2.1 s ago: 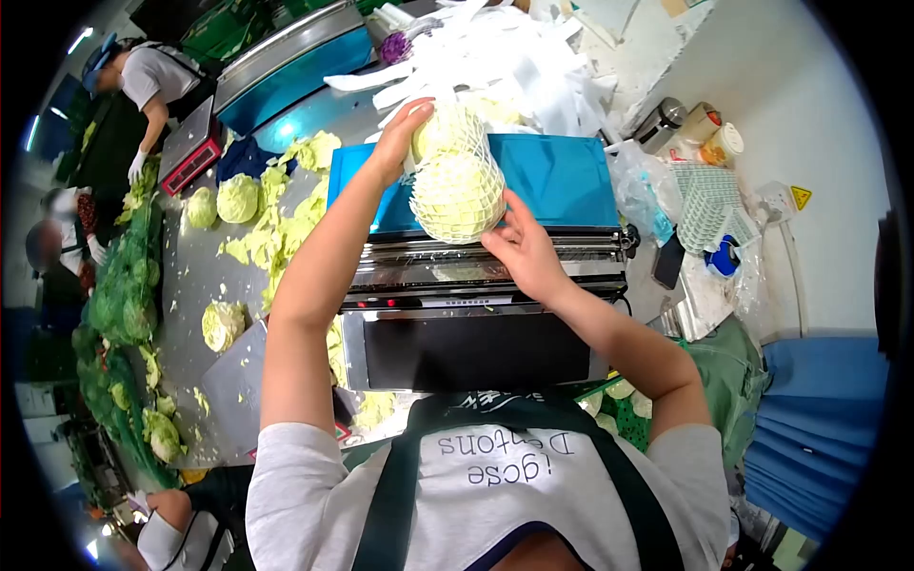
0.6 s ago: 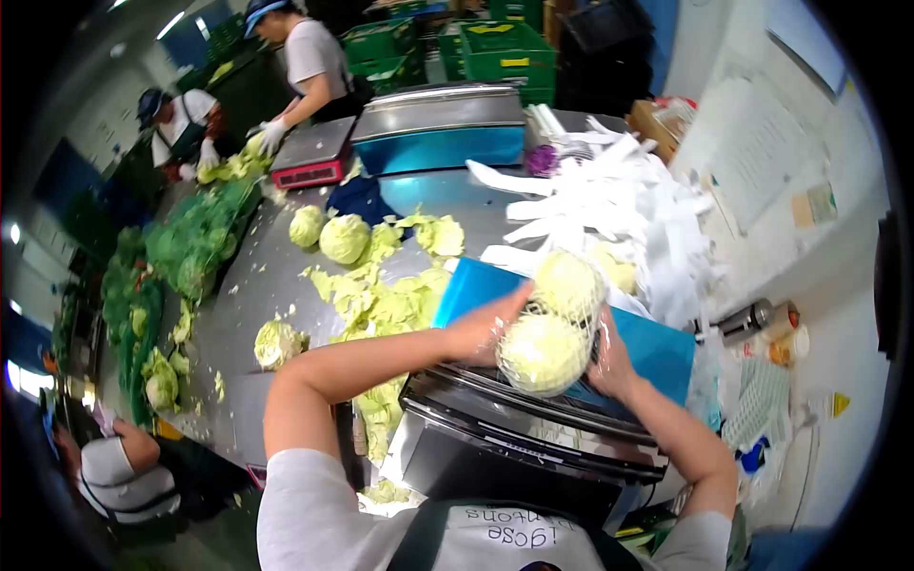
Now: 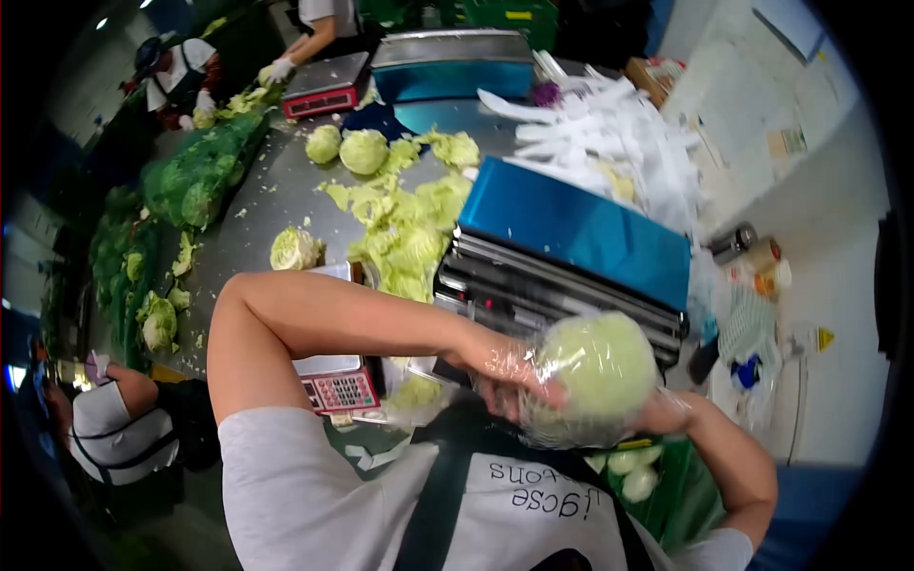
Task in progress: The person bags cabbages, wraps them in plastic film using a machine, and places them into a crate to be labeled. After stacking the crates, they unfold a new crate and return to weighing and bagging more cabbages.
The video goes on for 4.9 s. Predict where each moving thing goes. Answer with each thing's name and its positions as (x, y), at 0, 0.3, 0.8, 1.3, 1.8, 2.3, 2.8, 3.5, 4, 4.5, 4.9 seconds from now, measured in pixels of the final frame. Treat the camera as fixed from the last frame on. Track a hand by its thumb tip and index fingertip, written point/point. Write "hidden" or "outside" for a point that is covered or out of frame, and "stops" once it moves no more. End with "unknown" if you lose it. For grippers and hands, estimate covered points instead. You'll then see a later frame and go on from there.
pair of cabbages in foam net: (588, 378) (542, 428) (567, 458) (548, 448) (552, 525) (488, 532) (651, 551) (654, 546) hidden hidden hidden
single pale green cabbage: (364, 151) (364, 151) (364, 151) (364, 151) (364, 151) (364, 151) (364, 151) (364, 151) (363, 150) (340, 171) (283, 308)
white foam net sleeve: hidden hidden hidden hidden hidden hidden hidden hidden hidden (526, 163) (591, 131)
left hand: (566, 400)/(553, 401) (489, 374)/(490, 432) (460, 350)/(472, 367) (525, 433)/(532, 437) (566, 516)/(549, 509) (532, 545)/(536, 515) outside unknown
right hand: (608, 431)/(588, 408) (585, 430)/(541, 458) (630, 466)/(613, 473) (595, 470)/(588, 477) outside (509, 497)/(499, 488) (631, 542)/(618, 522) (665, 469)/(681, 467) (520, 194)/(512, 182) (511, 152)/(516, 150) (580, 53)/(557, 33)

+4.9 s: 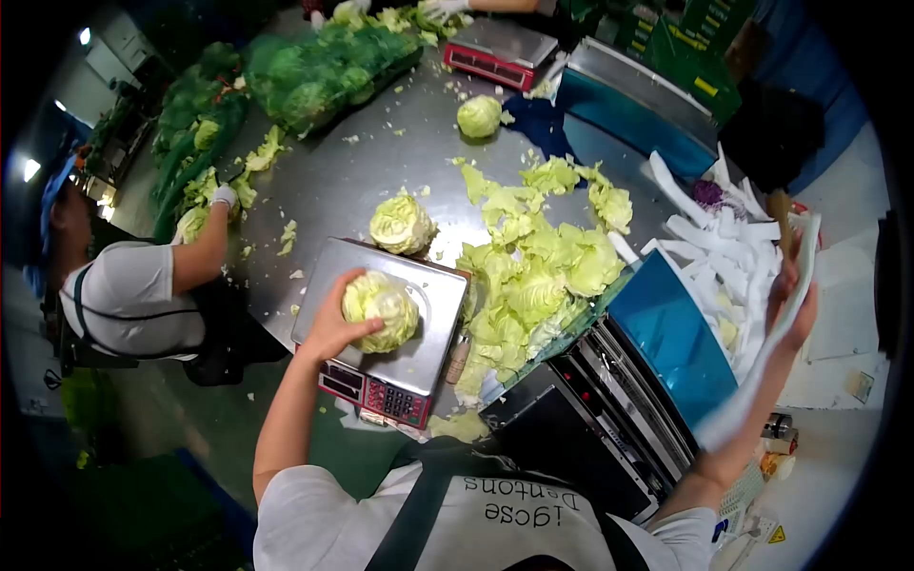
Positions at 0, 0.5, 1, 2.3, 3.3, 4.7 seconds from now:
single pale green cabbage: (380, 311) (361, 345) (361, 345) (479, 455) (722, 401) (605, 497)
white foam net sleeve: (771, 335) (564, 511) (535, 498) (463, 435) (713, 411) hidden
left hand: (384, 325)/(364, 274) (481, 457)/(479, 405) (433, 442)/(446, 431) (424, 384)/(446, 394) (663, 378)/(688, 380) (599, 515)/(576, 510)
right hand: (816, 278)/(810, 233) (528, 436)/(530, 425) (478, 485)/(484, 452) (546, 438)/(530, 421) (715, 462)/(720, 452) (614, 515)/(602, 516)

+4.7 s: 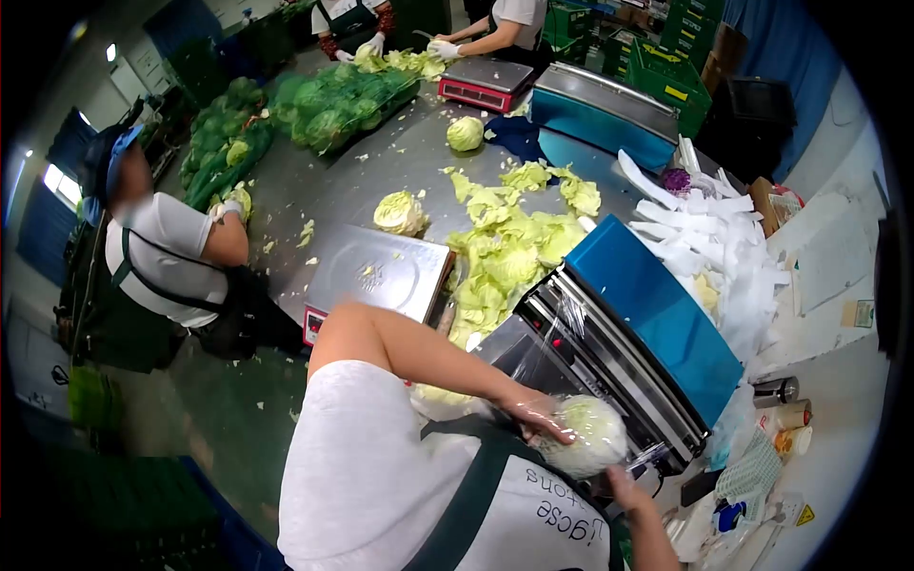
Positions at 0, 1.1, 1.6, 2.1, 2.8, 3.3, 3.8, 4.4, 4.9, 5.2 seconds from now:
single pale green cabbage: (583, 435) (491, 490) outside outside outside stops
long strip of product labels: hidden hidden hidden (437, 459) (448, 524) outside outside outside outside outside
left hand: (571, 440)/(551, 444) (520, 472)/(523, 471) outside (448, 481)/(444, 475) (433, 529)/(429, 526) outside outside outside outside outside
right hand: (602, 471)/(592, 478) (528, 461)/(520, 451) outside outside (448, 564)/(478, 559) outside outside outside outside outside

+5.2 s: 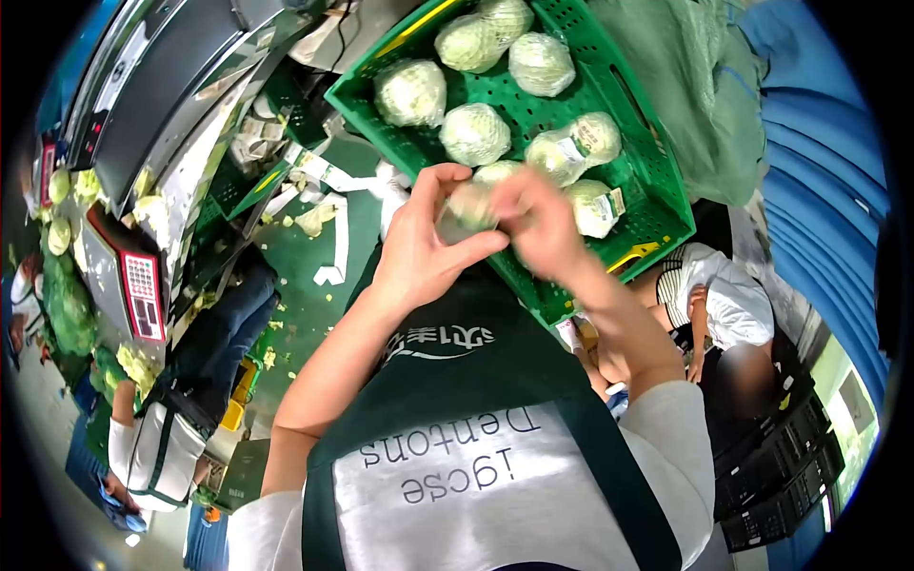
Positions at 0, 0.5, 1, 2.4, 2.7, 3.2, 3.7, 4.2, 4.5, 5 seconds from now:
long strip of product labels: (464, 214) (452, 202) (407, 190) (374, 242) (421, 258) (462, 263) (487, 287) (431, 281) (175, 320) (189, 280)
left hand: (499, 221)/(474, 184) (446, 188)/(440, 199) (406, 197)/(407, 190) (388, 225)/(378, 203) (418, 241)/(418, 240) (476, 263)/(462, 247) (504, 276)/(486, 258) (436, 272)/(438, 247) (160, 315)/(166, 309) (174, 278)/(180, 267)
right hand: (501, 199)/(506, 200) (472, 190)/(464, 181) (484, 16)/outside (395, 248)/(395, 237) (482, 135)/(512, 105) (522, 209)/(523, 207) (509, 291)/(510, 287) (542, 246)/(570, 223) (501, 192)/(512, 164) (316, 36)/(321, 21)

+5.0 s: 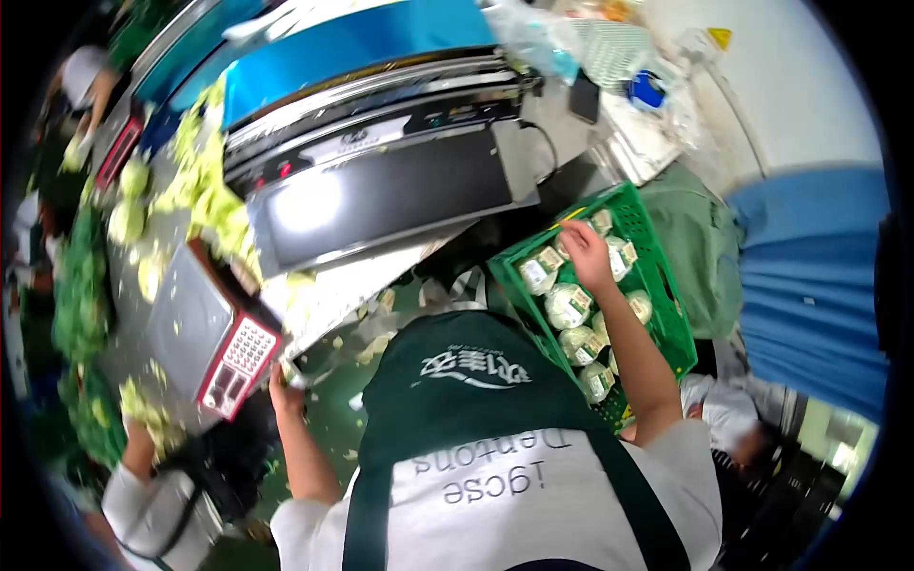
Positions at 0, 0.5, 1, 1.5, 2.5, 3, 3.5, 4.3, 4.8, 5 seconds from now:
sheet of small stickers: (611, 50) (622, 42) (714, 129) (719, 321) (693, 358) (668, 339) (674, 327) (675, 325) (648, 329) (645, 331)
left hand: (276, 364)/(284, 355) (315, 404)/(314, 402) (606, 231)/(600, 186) (614, 320)/(632, 309) (643, 318)/(637, 319) (631, 301)/(624, 298) (629, 299)/(623, 297) (624, 307)/(617, 306) (624, 333)/(623, 325) (623, 339)/(625, 334)
right hand: (563, 237)/(561, 225) (599, 81)/(616, 69) (629, 200)/(668, 189) (663, 331)/(695, 306) (650, 352)/(653, 342) (645, 355)/(646, 361) (643, 309)/(645, 299) (633, 318)/(642, 319) (639, 307)/(637, 305) (638, 306)/(638, 307)

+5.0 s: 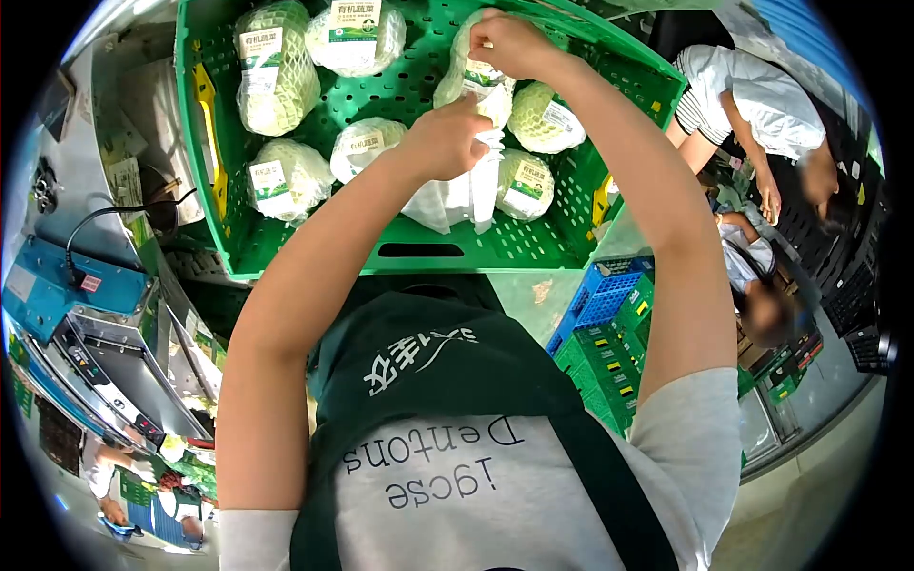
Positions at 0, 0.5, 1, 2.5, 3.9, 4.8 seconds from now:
sheet of small stickers: (460, 193) (471, 199) (448, 181) (388, 231) (264, 328) (345, 284)
left hand: (483, 148)/(486, 126) (491, 165)/(500, 146) (452, 84)/(444, 83) (340, 125)/(327, 92) (183, 231)/(163, 198) (272, 257)/(245, 190)
right hand: (476, 55)/(480, 55) (484, 89)/(510, 91) (488, 100)/(492, 112) (458, 92)/(470, 70) (204, 254)/(207, 235) (513, 191)/(531, 184)

